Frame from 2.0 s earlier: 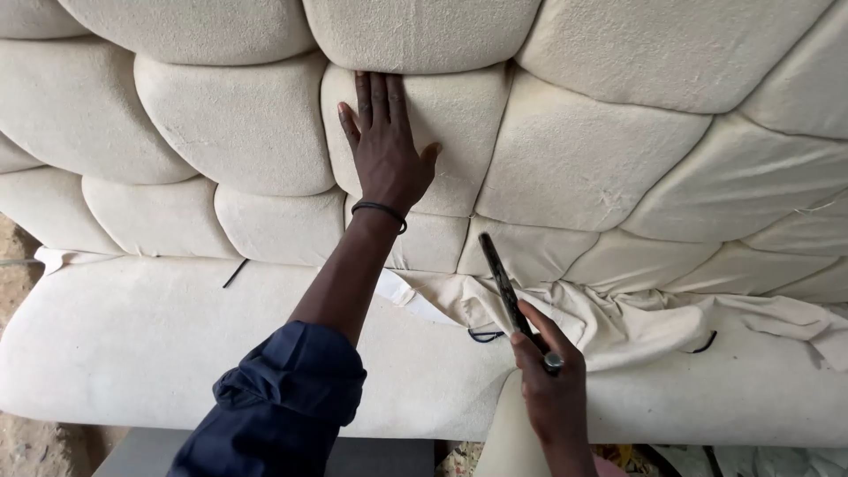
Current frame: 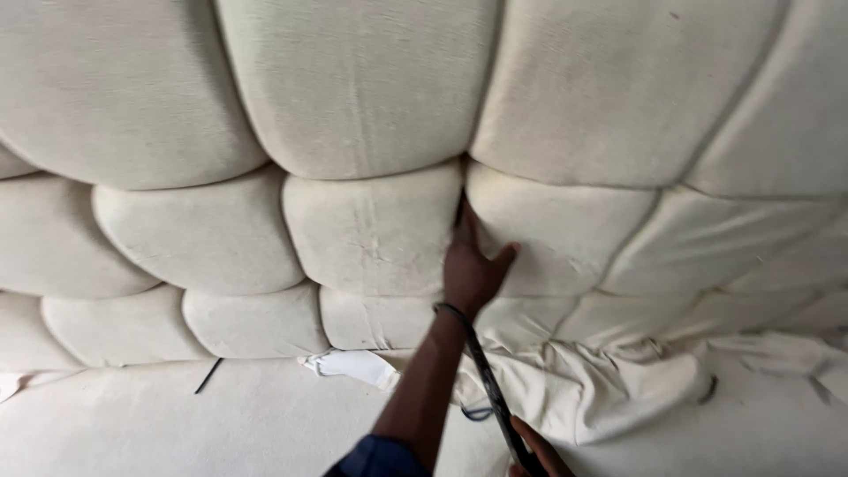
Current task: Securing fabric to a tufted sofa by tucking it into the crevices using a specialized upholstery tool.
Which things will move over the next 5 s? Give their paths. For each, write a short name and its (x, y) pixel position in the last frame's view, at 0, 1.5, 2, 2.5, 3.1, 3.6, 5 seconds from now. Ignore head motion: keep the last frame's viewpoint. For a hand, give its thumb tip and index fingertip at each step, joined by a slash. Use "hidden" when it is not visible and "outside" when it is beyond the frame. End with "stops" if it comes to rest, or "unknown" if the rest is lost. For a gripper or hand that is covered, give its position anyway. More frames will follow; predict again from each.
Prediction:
black metal upholstery hammer: hidden hidden (515, 439) (517, 424) (512, 436) (514, 437) (456, 359)
left hand: (512, 244)/(465, 195) (518, 264)/(449, 212) (437, 347)/(413, 305) (453, 348)/(434, 286) (461, 348)/(442, 290) (474, 356)/(451, 288) (430, 324)/(431, 284)

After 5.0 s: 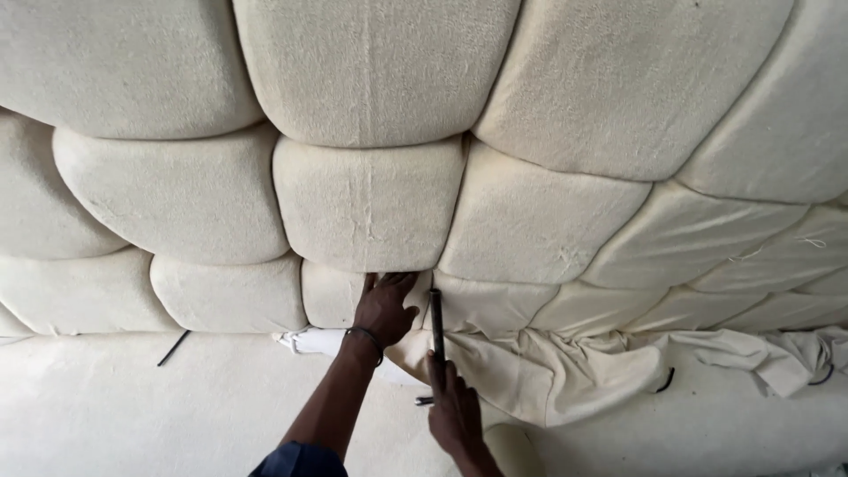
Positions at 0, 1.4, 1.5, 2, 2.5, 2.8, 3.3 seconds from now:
left hand: (417, 311)/(420, 271) (445, 309)/(431, 284) (503, 275)/(479, 271) (691, 170)/(757, 52) (698, 158)/(751, 52) (682, 158)/(744, 55) (673, 160)/(718, 74)
right hand: (440, 403)/(429, 352) (694, 75)/(789, 30) (689, 95)/(764, 55) (634, 220)/(659, 190) (603, 204)/(661, 163) (585, 267)/(624, 227) (558, 287)/(595, 252)

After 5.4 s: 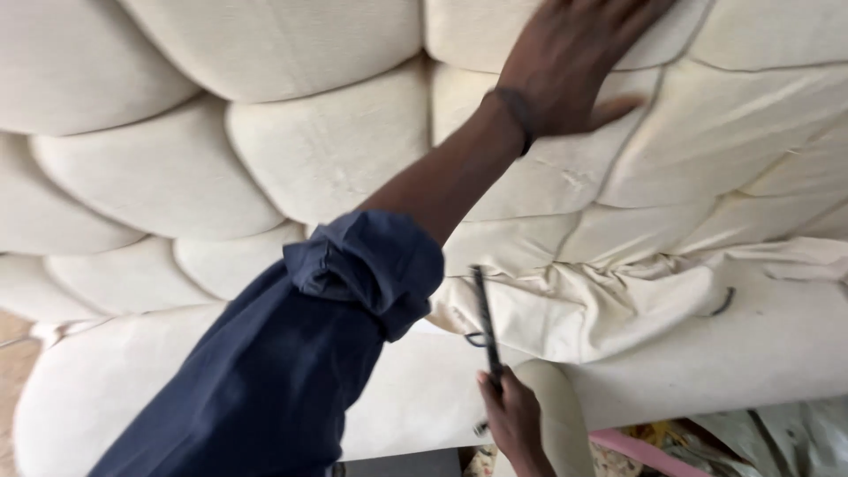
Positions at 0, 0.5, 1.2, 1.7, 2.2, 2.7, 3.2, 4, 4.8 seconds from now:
black metal upholstery hammer: (490, 342) (440, 344) (438, 304) (421, 337) (435, 301) (440, 309) (431, 302) (428, 289) (420, 273)
left hand: (649, 104)/outside (419, 159)/(422, 96) (438, 187)/(423, 91) stops
right hand: (481, 377)/(487, 383) (493, 370)/(457, 340) (445, 353)/(457, 311) (433, 387)/(441, 345) (440, 347)/(454, 312) (443, 354)/(457, 319) (425, 349)/(448, 310) (421, 329)/(442, 294) (420, 294)/(429, 272)

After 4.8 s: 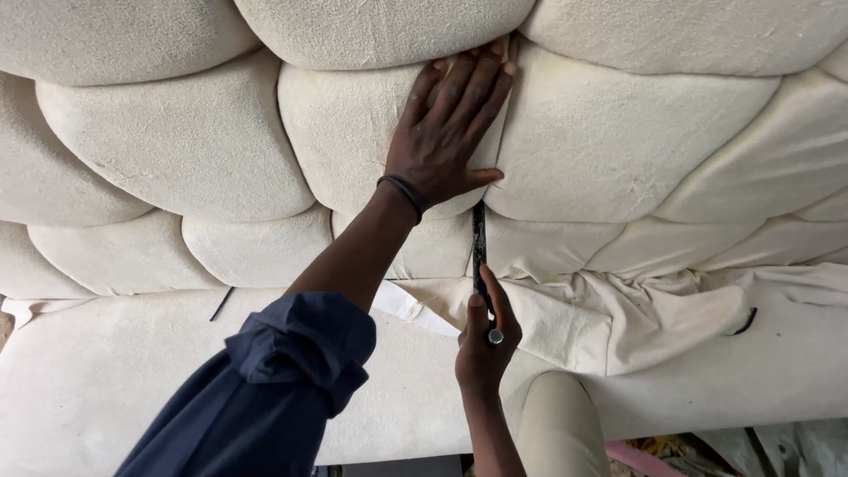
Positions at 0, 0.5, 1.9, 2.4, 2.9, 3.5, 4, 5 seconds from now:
black metal upholstery hammer: (482, 272) (483, 260) (490, 246) (487, 237) (487, 238) (488, 242) (484, 244) (489, 229)
left hand: (500, 178)/(510, 70) (486, 226)/(488, 247) (491, 208)/(476, 213) (438, 269)/(414, 206) (477, 282)/(468, 217) (451, 276)/(450, 221) (489, 202)/(488, 230) (492, 188)/(503, 219)
right hand: (477, 294)/(481, 268) (475, 286)/(485, 254) (489, 261)/(490, 236) (487, 254)/(489, 234) (489, 261)/(490, 234) (497, 269)/(491, 240) (483, 260)/(488, 234) (496, 239)/(475, 238)

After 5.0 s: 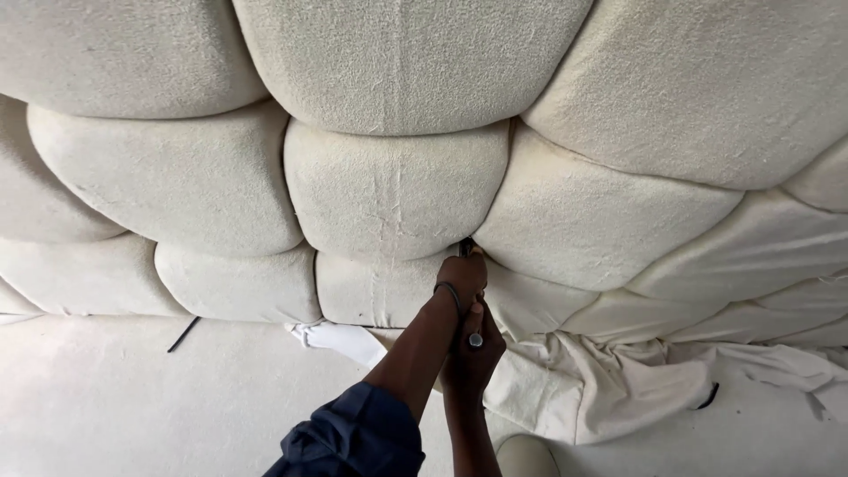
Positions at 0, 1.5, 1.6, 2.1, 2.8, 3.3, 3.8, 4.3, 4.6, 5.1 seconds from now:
left hand: (477, 249)/(485, 281) (478, 249)/(483, 282) (472, 302)/(475, 276) (479, 254)/(483, 285) (480, 253)/(481, 276) (403, 305)/(390, 272) (386, 324)/(382, 274) (429, 341)/(428, 265) (441, 338)/(430, 267) (439, 341)/(427, 269)
right hand: (479, 306)/(458, 301) (478, 307)/(464, 289) (477, 309)/(460, 293) (479, 307)/(462, 293) (475, 307)/(466, 283) (455, 321)/(464, 293) (456, 321)/(464, 295) (455, 325)/(463, 296) (464, 323)/(468, 299) (463, 324)/(468, 296)

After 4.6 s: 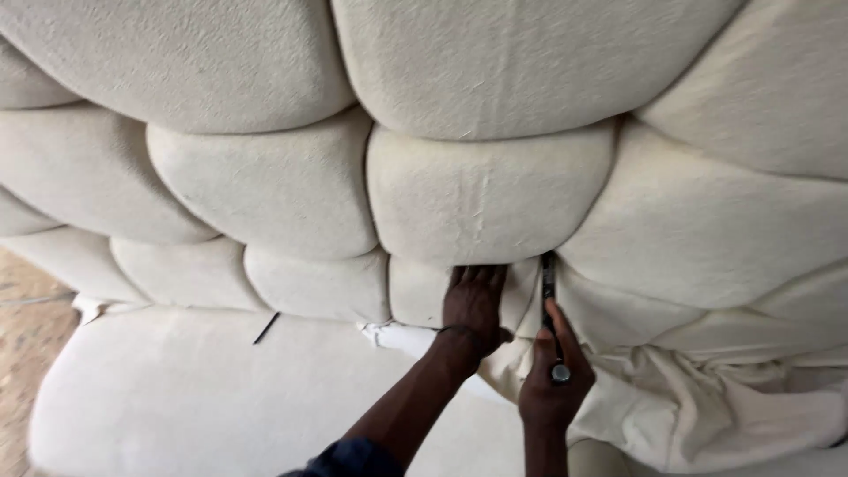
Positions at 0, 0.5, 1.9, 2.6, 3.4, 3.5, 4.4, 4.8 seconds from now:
black metal upholstery hammer: (551, 310) (552, 310) (550, 306) (543, 305) (562, 307) (563, 337) (555, 303) (543, 314)
left hand: (515, 340)/(504, 264) (512, 343)/(500, 266) (548, 271)/(556, 282) (556, 294)/(542, 282) (548, 276)/(556, 263) (625, 272)/(630, 215) (553, 295)/(565, 305) (551, 284)/(542, 287)

